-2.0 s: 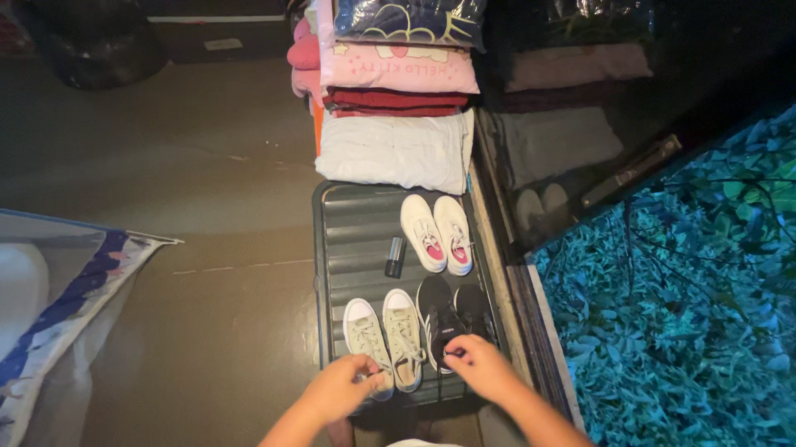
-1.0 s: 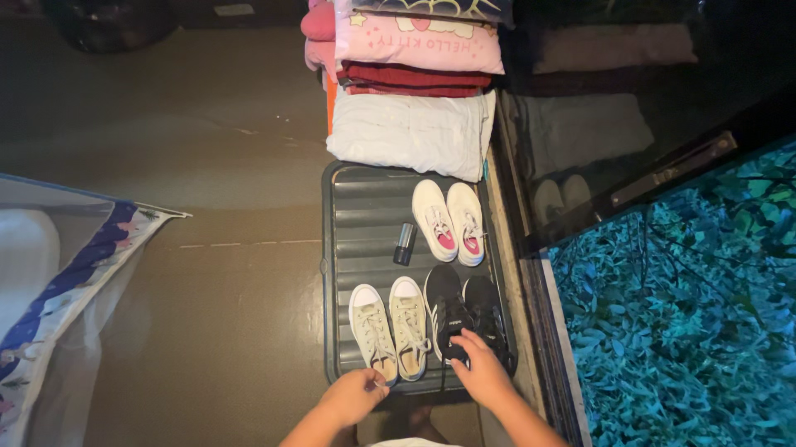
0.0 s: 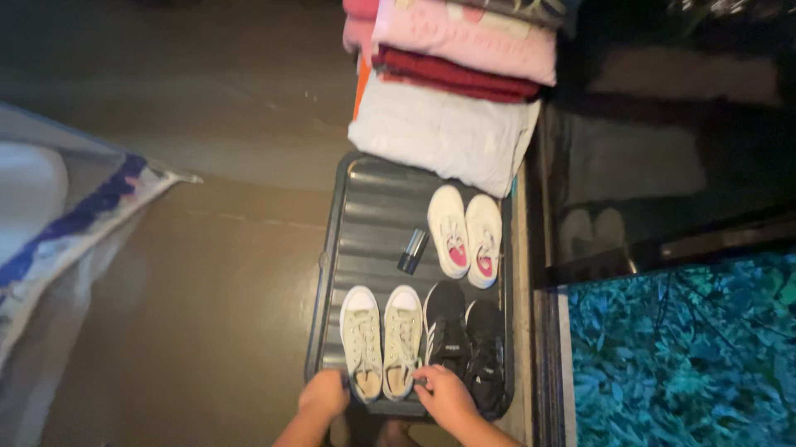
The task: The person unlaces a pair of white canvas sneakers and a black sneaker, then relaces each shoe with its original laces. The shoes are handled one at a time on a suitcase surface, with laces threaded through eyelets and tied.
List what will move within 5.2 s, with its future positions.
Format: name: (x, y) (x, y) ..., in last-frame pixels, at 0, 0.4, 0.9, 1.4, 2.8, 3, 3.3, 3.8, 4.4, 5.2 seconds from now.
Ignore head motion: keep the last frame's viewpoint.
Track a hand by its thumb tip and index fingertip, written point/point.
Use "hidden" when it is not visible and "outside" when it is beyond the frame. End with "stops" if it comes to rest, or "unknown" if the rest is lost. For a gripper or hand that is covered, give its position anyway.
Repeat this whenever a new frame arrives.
beige canvas sneaker with white toe cap: (362, 343) (367, 334) (374, 333) (390, 331) (393, 302) (385, 301) (417, 301) (417, 314) stops
left hand: (346, 390)/(345, 385) (369, 373)/(354, 370) (367, 352)/(365, 353) (381, 357)/(371, 329) (386, 312)/(381, 290) (382, 308)/(374, 283) (392, 336)/(399, 299) (389, 323)/(397, 294) (398, 355)/(395, 301) (396, 383)/(396, 300)
right hand: (417, 389)/(415, 376) (388, 377)/(390, 367) (387, 360)/(395, 343) (415, 359)/(416, 344) outside outside (450, 410)/(451, 387) outside (449, 372)/(446, 348) (448, 368)/(452, 361)

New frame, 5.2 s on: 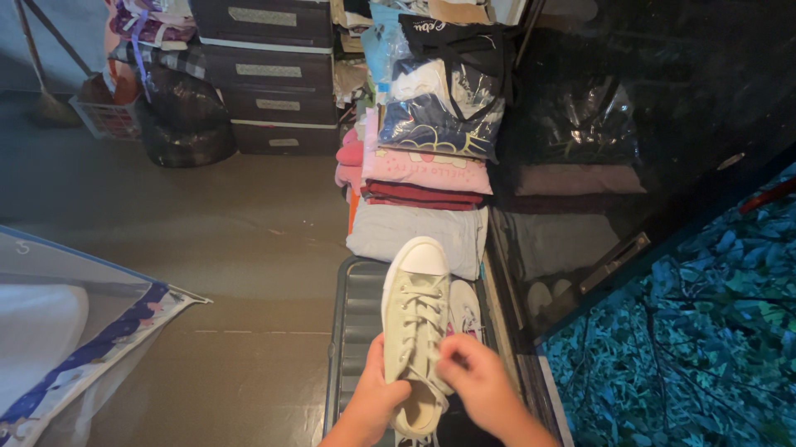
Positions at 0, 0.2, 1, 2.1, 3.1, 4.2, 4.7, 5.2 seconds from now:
beige canvas sneaker with white toe cap: (417, 333) (417, 336) (412, 342) (428, 339) (426, 345) (440, 349) (425, 343) (425, 340)
left hand: (406, 387)/(401, 330) (403, 393)/(401, 332) (403, 398)/(399, 342) (424, 396)/(414, 339) (423, 400)/(414, 340) (432, 404)/(422, 345) (428, 393)/(411, 344) (406, 400)/(410, 337)
right hand: (441, 362)/(443, 358) (463, 343)/(464, 342) (502, 331)/(505, 343) (433, 382)/(440, 376) (437, 356)/(431, 329) (430, 366)/(434, 362) (458, 348)/(460, 324) (469, 376)/(473, 330)

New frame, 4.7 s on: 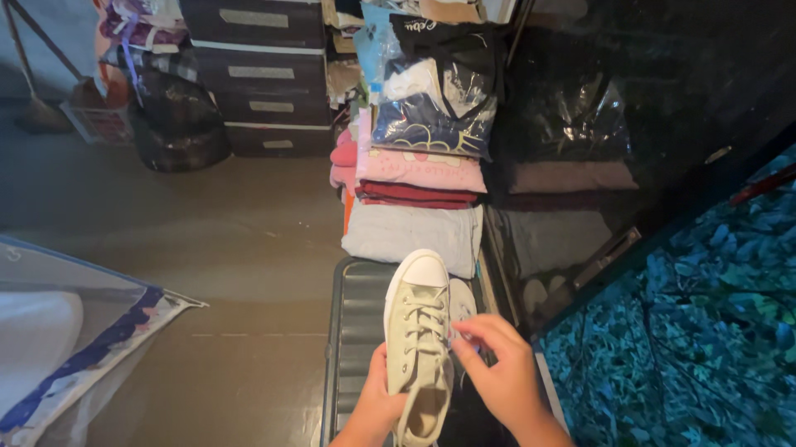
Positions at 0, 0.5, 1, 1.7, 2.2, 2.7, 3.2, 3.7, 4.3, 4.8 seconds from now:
beige canvas sneaker with white toe cap: (419, 344) (418, 341) (417, 343) (412, 334) (413, 332) (394, 333) (411, 334) (419, 336) (423, 337) (413, 334)
left hand: (422, 394)/(405, 346) (400, 401)/(403, 338) (403, 403)/(398, 336) (400, 396)/(394, 332) (410, 388)/(396, 330) (380, 394)/(376, 334) (397, 396)/(394, 332) (394, 399)/(400, 337) (393, 396)/(401, 339) (390, 390)/(394, 338)
right hand: (450, 348)/(451, 324) (462, 376)/(465, 330) (449, 368)/(452, 357) (441, 365)/(435, 345) (456, 340)/(460, 336) (530, 326)/(552, 337) (445, 364)/(444, 358) (457, 347)/(458, 343) (496, 311)/(486, 337) (500, 338)/(509, 325)

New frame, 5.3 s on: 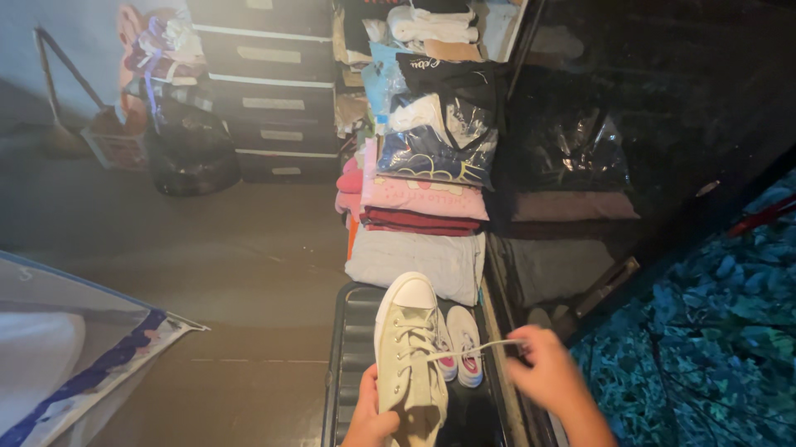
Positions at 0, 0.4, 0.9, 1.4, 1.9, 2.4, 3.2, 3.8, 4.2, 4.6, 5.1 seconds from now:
beige canvas sneaker with white toe cap: (410, 360) (420, 367) (418, 368) (422, 368) (427, 375) (429, 376) (442, 383) (439, 380) (446, 379) (449, 377) (435, 373)
left hand: (393, 416)/(392, 362) (408, 424)/(403, 369) (409, 425)/(403, 368) (411, 426)/(403, 370) (418, 431)/(415, 377) (420, 433)/(415, 381) outside/(428, 387) (437, 435)/(420, 387) (431, 439)/(430, 383) (434, 440)/(433, 384) (423, 431)/(414, 372)
right hand: (506, 360)/(513, 334) (433, 396)/(425, 384) (430, 389)/(425, 359) (436, 352)/(436, 338) (429, 378)/(437, 380) (438, 394)/(423, 371) (463, 353)/(465, 331) (474, 395)/(472, 376) (472, 420)/(463, 382) (476, 417)/(477, 398) (495, 369)/(498, 365)

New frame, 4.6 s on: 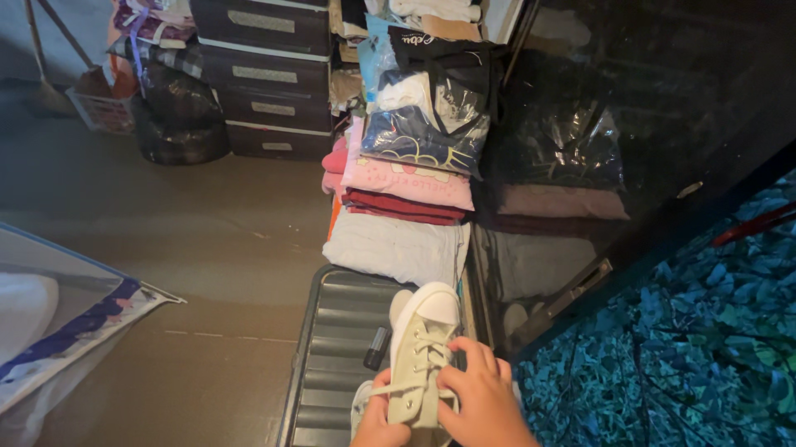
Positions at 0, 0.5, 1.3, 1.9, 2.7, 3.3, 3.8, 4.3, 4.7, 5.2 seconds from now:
beige canvas sneaker with white toe cap: (420, 364) (405, 359) (384, 364) (383, 368) (377, 362) (387, 367) (376, 364) (390, 367) stops
left hand: (402, 424)/(406, 369) (390, 415)/(387, 356) (361, 419)/(364, 361) (362, 426)/(371, 365) (354, 421)/(367, 362) (370, 425)/(372, 367) (362, 420)/(364, 362) (370, 424)/(376, 366) stops
right hand: (441, 405)/(443, 386) (463, 359)/(467, 355) (445, 365)/(446, 362) (410, 383)/(415, 377) (470, 366)/(488, 337) (409, 392)/(409, 376) (402, 405)/(418, 372) (390, 413)/(383, 399) (397, 393)/(397, 377) (398, 395)/(394, 381)

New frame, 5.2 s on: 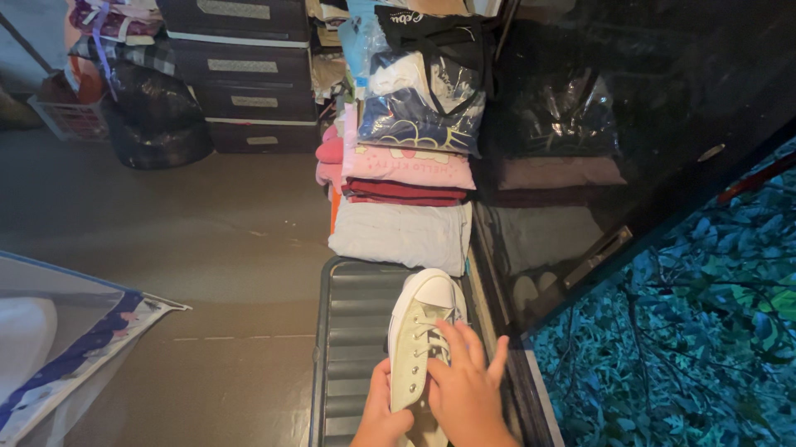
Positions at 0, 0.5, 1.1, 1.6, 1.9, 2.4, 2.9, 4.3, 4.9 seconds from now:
beige canvas sneaker with white toe cap: (420, 354) (435, 354) (413, 339) (427, 345) (425, 341) (440, 341) (438, 338) (428, 340) (429, 348)
left hand: (405, 411)/(404, 357) (410, 410)/(409, 357) (401, 394)/(398, 343) (412, 376)/(416, 357) (414, 368)/(409, 356) (353, 403)/(337, 396) (425, 356)/(424, 323) (402, 279)/(407, 267) (437, 319)/(447, 314)
right hand: (431, 380)/(426, 367) (436, 388)/(448, 382) (429, 397)/(441, 366) (441, 402)/(442, 365) (453, 395)/(457, 355) (460, 393)/(472, 362) (456, 400)/(466, 356) (452, 395)/(466, 351) (448, 398)/(468, 357)

